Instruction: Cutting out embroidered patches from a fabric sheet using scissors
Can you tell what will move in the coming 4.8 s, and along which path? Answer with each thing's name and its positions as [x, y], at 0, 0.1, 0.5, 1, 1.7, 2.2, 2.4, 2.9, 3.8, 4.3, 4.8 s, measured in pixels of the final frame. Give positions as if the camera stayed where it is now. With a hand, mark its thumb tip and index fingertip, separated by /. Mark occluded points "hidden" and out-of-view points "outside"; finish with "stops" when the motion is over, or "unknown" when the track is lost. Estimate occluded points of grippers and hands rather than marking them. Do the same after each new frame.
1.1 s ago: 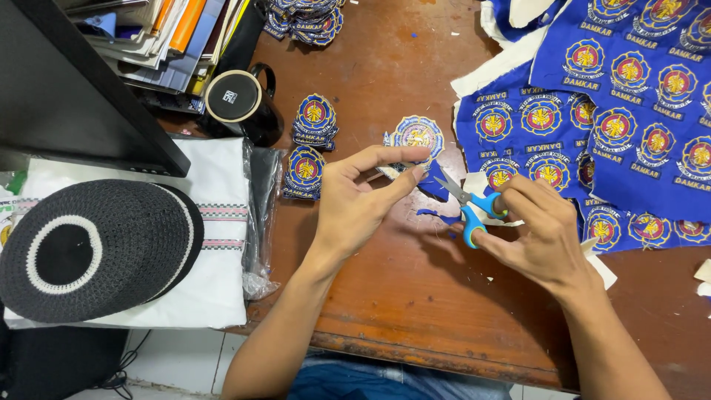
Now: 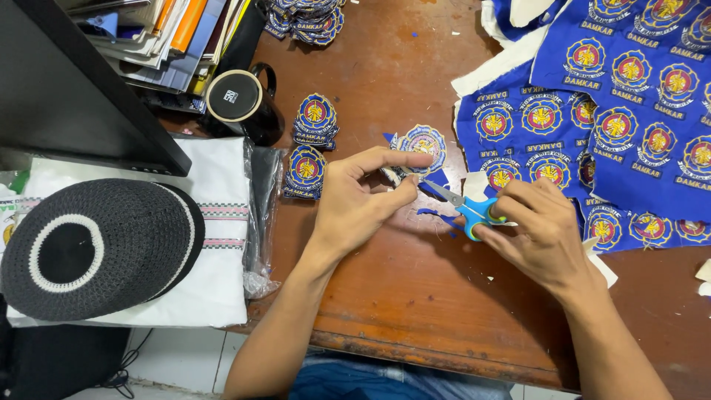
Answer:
blue-handled scissors: [464, 207] [464, 206] [462, 209] [467, 204] [474, 194] [499, 173] [521, 183] [505, 175] [473, 218] stops
round embroidered patch with white backing: [419, 151] [418, 151] [417, 151] [417, 151] [417, 134] [427, 140] [445, 156] [471, 192] [418, 187] stops
left hand: [416, 180]/[428, 160] [415, 179]/[427, 160] [411, 180]/[425, 159] [414, 178]/[424, 157] [405, 158]/[419, 134] [417, 174]/[402, 104] [429, 189]/[429, 124] [453, 207]/[449, 153] [431, 180]/[427, 166] [438, 184]/[431, 173] [430, 185]/[422, 182]
right hand: [471, 224]/[498, 221] [470, 223]/[497, 220] [470, 228]/[498, 226] [473, 224]/[500, 225] [489, 223]/[509, 219] [496, 193]/[530, 203] [489, 201]/[517, 207] [478, 204]/[518, 206] [468, 262]/[490, 255] stops

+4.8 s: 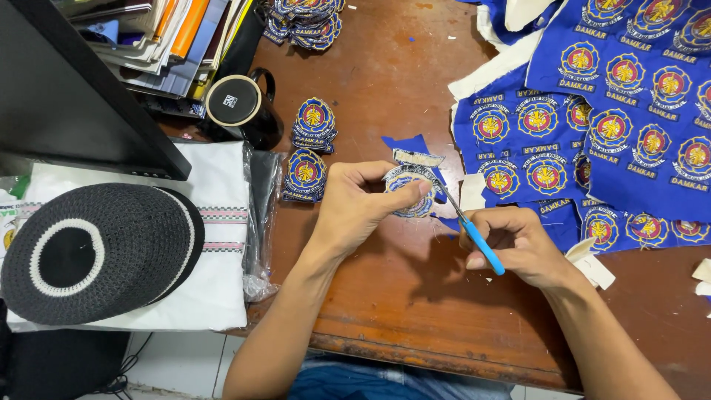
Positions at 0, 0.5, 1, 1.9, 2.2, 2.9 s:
left hand: [426, 187]/[418, 184] [425, 184]/[417, 181] [424, 182]/[415, 179] [430, 173]/[427, 169] [439, 178]/[432, 172] [431, 177]/[431, 187]

